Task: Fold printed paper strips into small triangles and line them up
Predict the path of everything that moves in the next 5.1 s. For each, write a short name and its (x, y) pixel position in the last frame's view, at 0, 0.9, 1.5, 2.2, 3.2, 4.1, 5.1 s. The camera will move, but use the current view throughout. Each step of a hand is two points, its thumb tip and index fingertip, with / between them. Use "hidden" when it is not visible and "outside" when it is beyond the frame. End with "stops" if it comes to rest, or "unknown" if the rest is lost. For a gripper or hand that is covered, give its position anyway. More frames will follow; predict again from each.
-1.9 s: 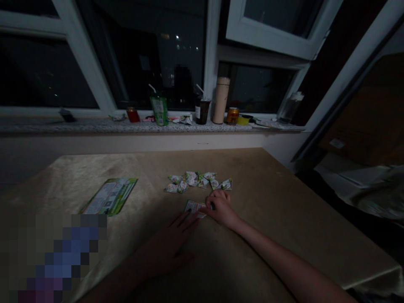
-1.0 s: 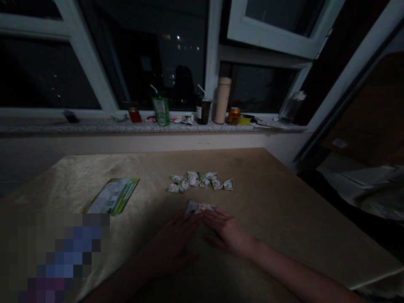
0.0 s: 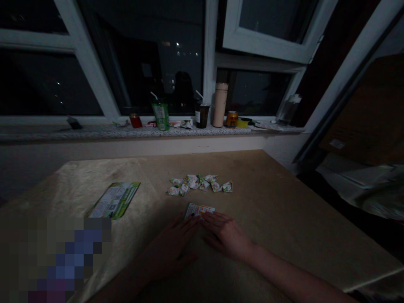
white and green printed paper strip: (200, 212) (199, 212) (199, 212) (200, 213) (199, 213) (201, 215) (204, 224)
right hand: (205, 238)/(198, 222) (209, 231)/(203, 220) (212, 226)/(207, 219) (215, 223)/(211, 216) (213, 220)/(203, 214) (210, 230)/(202, 224) (207, 230)/(204, 228)

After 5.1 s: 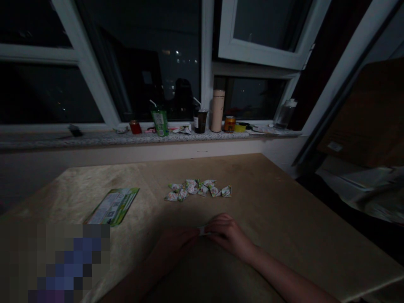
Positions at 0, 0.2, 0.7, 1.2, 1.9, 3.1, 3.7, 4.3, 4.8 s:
left hand: (196, 239)/(202, 236) (193, 238)/(200, 236) (194, 231)/(199, 228) (194, 233)/(197, 224) (198, 254)/(208, 237) (195, 247)/(205, 232) (193, 244)/(205, 235) (190, 240)/(197, 213) (210, 286)/(214, 242)
right hand: (207, 236)/(203, 235) (206, 234)/(207, 237) (208, 227)/(212, 235) (207, 226)/(215, 235) (208, 231)/(216, 233) (210, 240)/(204, 241) (214, 241)/(206, 236) (205, 225)/(215, 229) (205, 222)/(215, 228)

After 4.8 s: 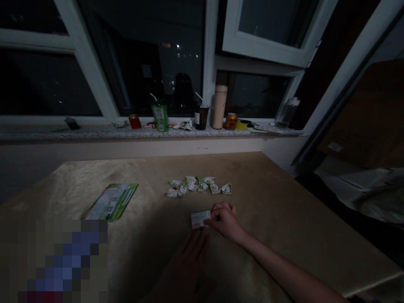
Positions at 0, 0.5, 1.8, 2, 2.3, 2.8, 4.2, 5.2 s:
left hand: (208, 281)/(214, 239) (207, 280)/(210, 238) (204, 282)/(210, 235) (204, 281)/(208, 233) (206, 278)/(206, 230) (208, 272)/(207, 231) (196, 266)/(205, 230) (195, 269)/(203, 231)
right hand: (204, 219)/(214, 225) (204, 221)/(214, 226) (206, 221)/(214, 225) (206, 220)/(214, 225) (214, 228)/(209, 216) (212, 248)/(205, 229) (215, 245)/(210, 233) (212, 250)/(204, 230)

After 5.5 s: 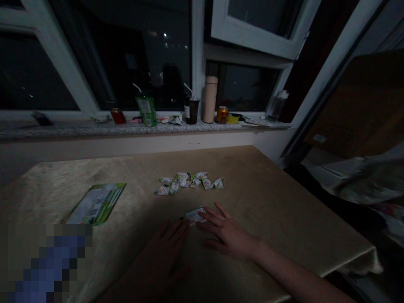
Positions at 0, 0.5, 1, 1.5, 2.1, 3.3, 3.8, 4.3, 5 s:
white and green printed paper strip: (196, 216) (196, 216) (196, 215) (196, 215) (199, 217) (200, 224) (198, 221) stops
left hand: (187, 265)/(193, 228) (187, 266)/(193, 229) (188, 266)/(195, 228) (192, 266)/(197, 229) (187, 240)/(191, 210) (192, 257)/(205, 233) (192, 257)/(202, 229) (189, 261)/(199, 227) (187, 271)/(200, 230)
right hand: (206, 247)/(197, 226) (205, 249)/(196, 228) (208, 240)/(201, 223) (211, 232)/(205, 222) (211, 234)/(204, 221) (213, 233)/(203, 227) (211, 231)/(198, 220) (210, 232)/(202, 218) (210, 237)/(200, 231)

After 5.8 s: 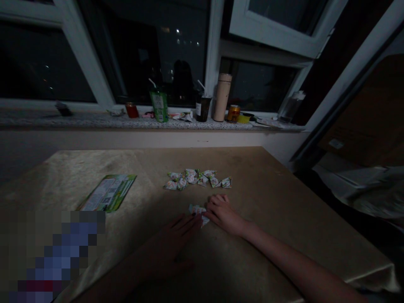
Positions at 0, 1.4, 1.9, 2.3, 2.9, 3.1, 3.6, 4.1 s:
right hand: (204, 214)/(208, 214) (204, 212)/(208, 214) (212, 236)/(203, 220) (211, 249)/(204, 226) (212, 246)/(203, 225) (212, 249)/(203, 227) (213, 246)/(205, 224) (212, 244)/(206, 223)

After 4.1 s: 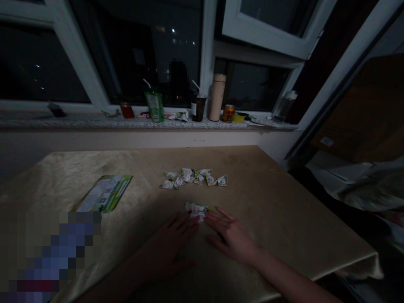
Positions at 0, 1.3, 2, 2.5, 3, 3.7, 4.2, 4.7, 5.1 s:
left hand: (190, 261)/(202, 224) (192, 263)/(202, 224) (192, 262)/(202, 223) (189, 255)/(201, 222) (192, 246)/(200, 215) (193, 243)/(199, 213) (192, 233)/(199, 217) (189, 229)/(200, 220) (190, 228)/(201, 221)
right hand: (208, 240)/(202, 220) (213, 232)/(207, 215) (213, 229)/(209, 214) (215, 229)/(208, 222) (211, 254)/(201, 239) (212, 235)/(203, 212) (210, 236)/(202, 226) (210, 232)/(202, 221) (204, 244)/(197, 223)

